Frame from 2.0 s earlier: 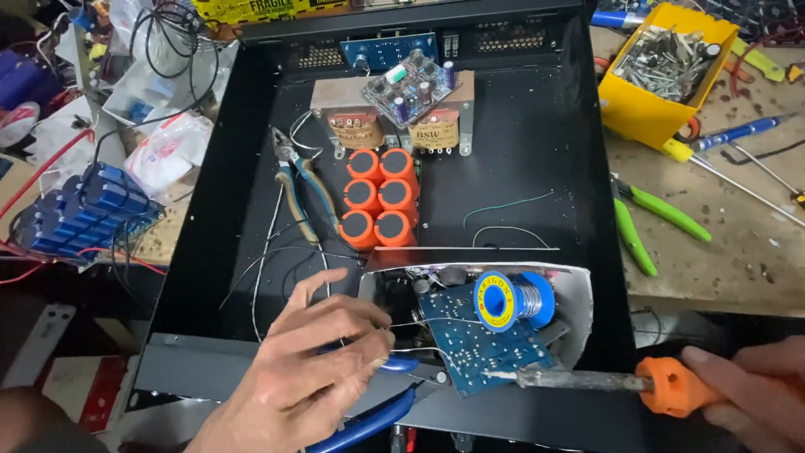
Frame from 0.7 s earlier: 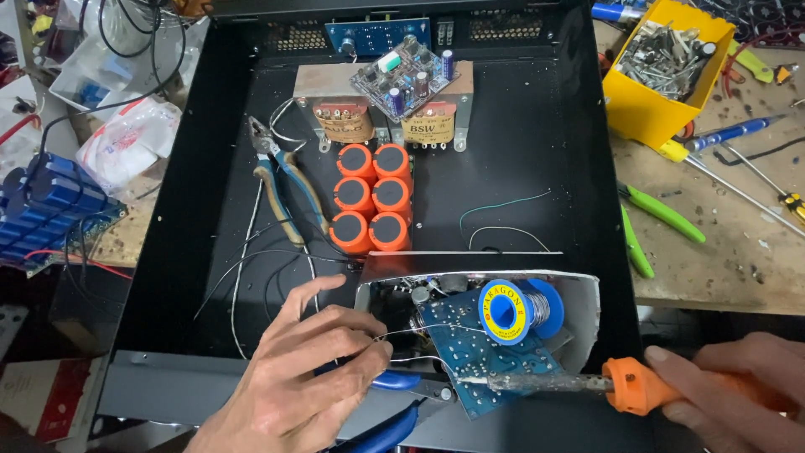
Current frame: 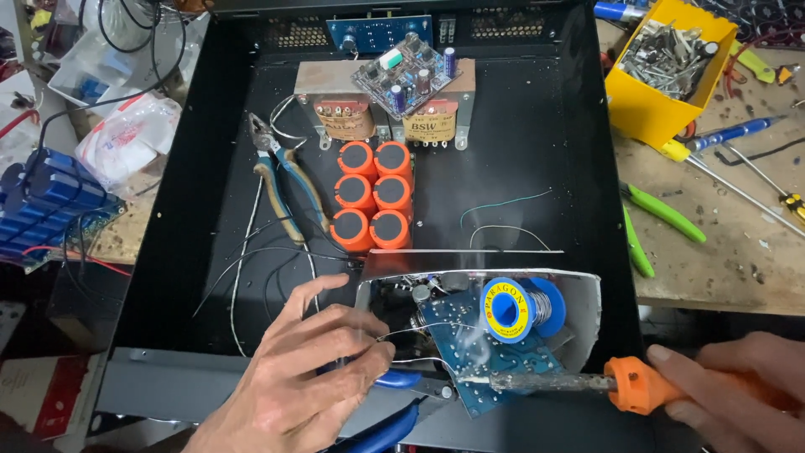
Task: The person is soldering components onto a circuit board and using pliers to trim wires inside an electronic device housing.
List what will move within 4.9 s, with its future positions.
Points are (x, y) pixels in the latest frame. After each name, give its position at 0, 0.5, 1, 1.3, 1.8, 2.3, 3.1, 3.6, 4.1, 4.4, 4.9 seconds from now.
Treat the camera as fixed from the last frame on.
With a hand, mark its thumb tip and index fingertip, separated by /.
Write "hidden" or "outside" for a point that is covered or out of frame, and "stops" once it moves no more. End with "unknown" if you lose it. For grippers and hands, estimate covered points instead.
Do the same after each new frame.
orange-handled soldering iron: (625, 384) (626, 384) (625, 382) (624, 383) (627, 381) (627, 382) (626, 379) (634, 377) (635, 325) (606, 321) (600, 319)
blue-handled flush cutters: (400, 401) (400, 401) (400, 401) (400, 401) (400, 401) (400, 401) (400, 401) (400, 401) (400, 401) (390, 401) (376, 398)
left hand: (376, 367)/(391, 372) (383, 369)/(399, 375) (386, 374)/(395, 373) (389, 380)/(401, 371) (385, 376)/(398, 372) (390, 382)/(400, 374) (390, 389)/(397, 374) (373, 365)/(390, 373) outside/(363, 382) outside/(361, 400) (362, 428)/(332, 436)
right hand: (685, 415)/(649, 354) (683, 414)/(649, 355) (683, 412)/(647, 353) (679, 417)/(644, 356) (682, 413)/(651, 355) (680, 409)/(648, 351) (680, 411)/(650, 352) (689, 408)/(656, 349) (676, 359)/(661, 314) (643, 360)/(629, 312) (639, 358)/(628, 316)

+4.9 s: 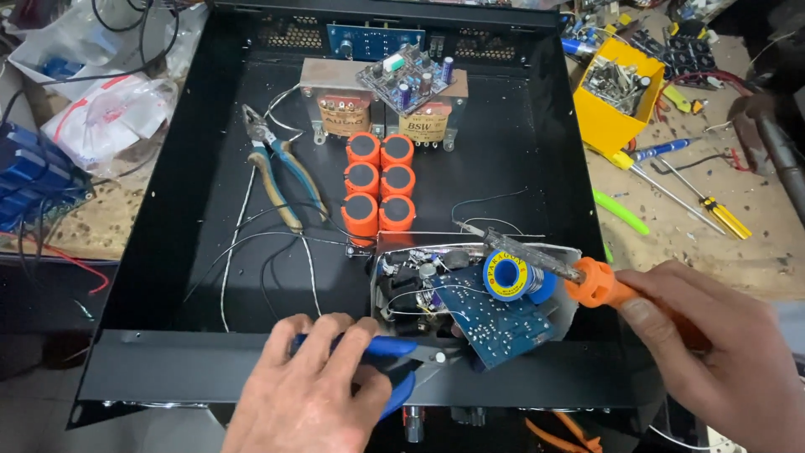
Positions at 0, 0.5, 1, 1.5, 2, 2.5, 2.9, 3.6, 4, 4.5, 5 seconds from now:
orange-handled soldering iron: (591, 282) (595, 277) (601, 288) (602, 288) (602, 287) (605, 291) (603, 294) (616, 344) stops
blue-handled flush cutters: (396, 365) (398, 364) (405, 355) (407, 356) (407, 356) (408, 357) (408, 356) stops
left hand: (391, 388)/(360, 399) (404, 417)/(370, 372) (416, 410)/(384, 368) (413, 406)/(379, 353) (412, 402)/(378, 352) (411, 403)/(379, 349) (410, 401)/(379, 348) (425, 381)/(380, 362) (437, 400)/(382, 363) (433, 374)/(381, 366) (428, 383)/(371, 369)
right hand: (626, 308)/(613, 278) (632, 304)/(621, 269) (635, 317)/(625, 273) (637, 314)/(628, 273) (634, 317)/(632, 272) (639, 320)/(637, 276) (638, 325)/(638, 276) (660, 354)/(639, 308) (652, 353)/(631, 306) (650, 358)/(628, 310) (648, 360)/(628, 312)

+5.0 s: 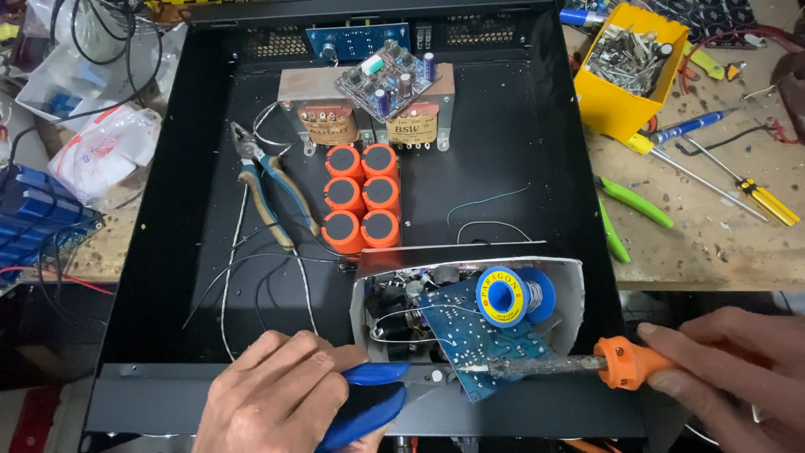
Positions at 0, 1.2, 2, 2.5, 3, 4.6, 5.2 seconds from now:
orange-handled soldering iron: (618, 362) (612, 363) (622, 358) (660, 340) outside hidden hidden
blue-handled flush cutters: (389, 385) (388, 386) (390, 386) (395, 382) hidden (395, 385) (369, 373)
left hand: (393, 424)/(337, 407) (396, 427)/(354, 398) (399, 435)/(352, 398) (391, 419)/(346, 402) (436, 317)/(461, 317) (383, 404)/(364, 379) (378, 420)/(336, 385)
right hand: (660, 379)/(636, 324) (656, 381)/(631, 323) (667, 376)/(644, 319) (709, 350)/(690, 302) outside (625, 387)/(599, 346) (532, 386)/(523, 351)

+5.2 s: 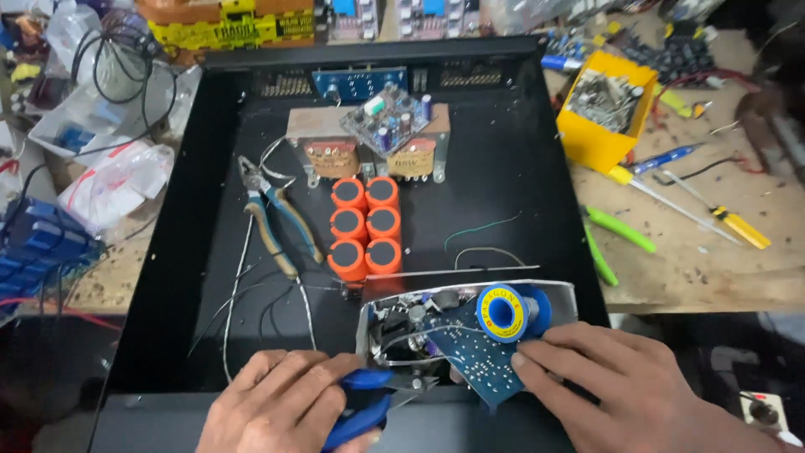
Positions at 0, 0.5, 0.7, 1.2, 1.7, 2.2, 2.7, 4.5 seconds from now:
blue circuit board: (488, 356) (504, 337) (505, 335) (546, 343) (540, 339) (540, 332) (530, 311) hidden
blue-handled flush cutters: (375, 393) (391, 369) (392, 360) hidden hidden hidden hidden hidden
left hand: (385, 439)/(342, 406) (384, 401)/(371, 376) (363, 366)/(378, 346) (534, 380)/(521, 319) (554, 369)/(546, 320) (533, 351)/(538, 296) (535, 306)/(528, 263) unknown
right hand: (532, 399)/(522, 366) (570, 331)/(562, 325) (570, 328)/(567, 316) (601, 323)/(592, 304) (606, 321)/(588, 304) (602, 328)/(592, 307) (598, 314)/(582, 302) (665, 255)/(649, 253)

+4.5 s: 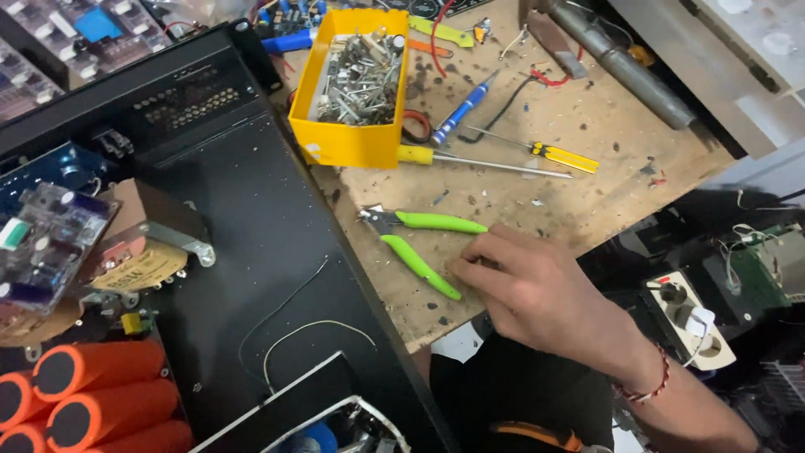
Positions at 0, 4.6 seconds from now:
right hand: (475, 267)/(458, 271) (420, 370)/(388, 349)

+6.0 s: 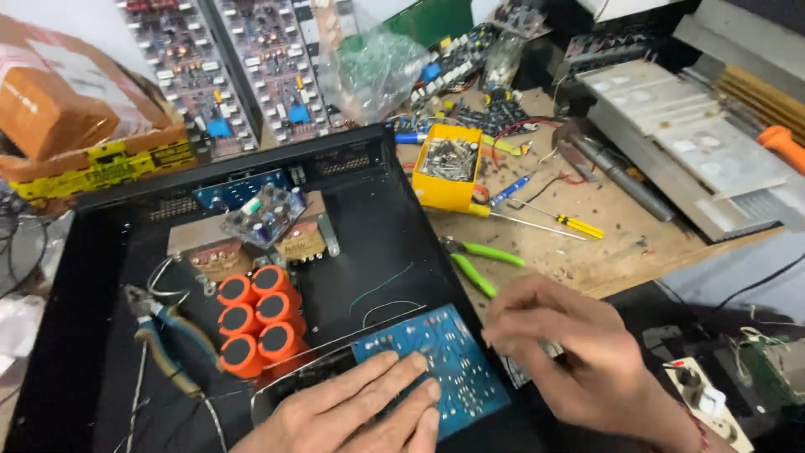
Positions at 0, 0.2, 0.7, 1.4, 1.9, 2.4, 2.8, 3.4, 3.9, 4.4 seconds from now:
blue circuit board: (434, 371) (415, 373) (410, 372) (410, 365) (414, 383) (441, 369) (456, 368) (443, 379) (434, 351) (414, 379)
small thin metal pin: hidden (476, 372) (462, 410) (461, 400) (482, 400) (505, 392) (506, 374) (491, 377) hidden hidden
left hand: (432, 419)/(435, 397) (412, 442)/(423, 422) outside/(428, 434) (415, 441)/(424, 426) outside/(431, 426) (454, 444)/(461, 429) outside/(470, 416) outside/(441, 354) (400, 382)/(415, 347) (365, 341)/(342, 397)
right hand: (508, 335)/(487, 333) (502, 381)/(491, 376) (477, 424)/(465, 380) (469, 414)/(462, 387) (493, 410)/(495, 388) (511, 395)/(515, 385) (514, 387)/(510, 362) (501, 395)/(500, 367) (485, 317)/(490, 300) (463, 313)/(474, 297)

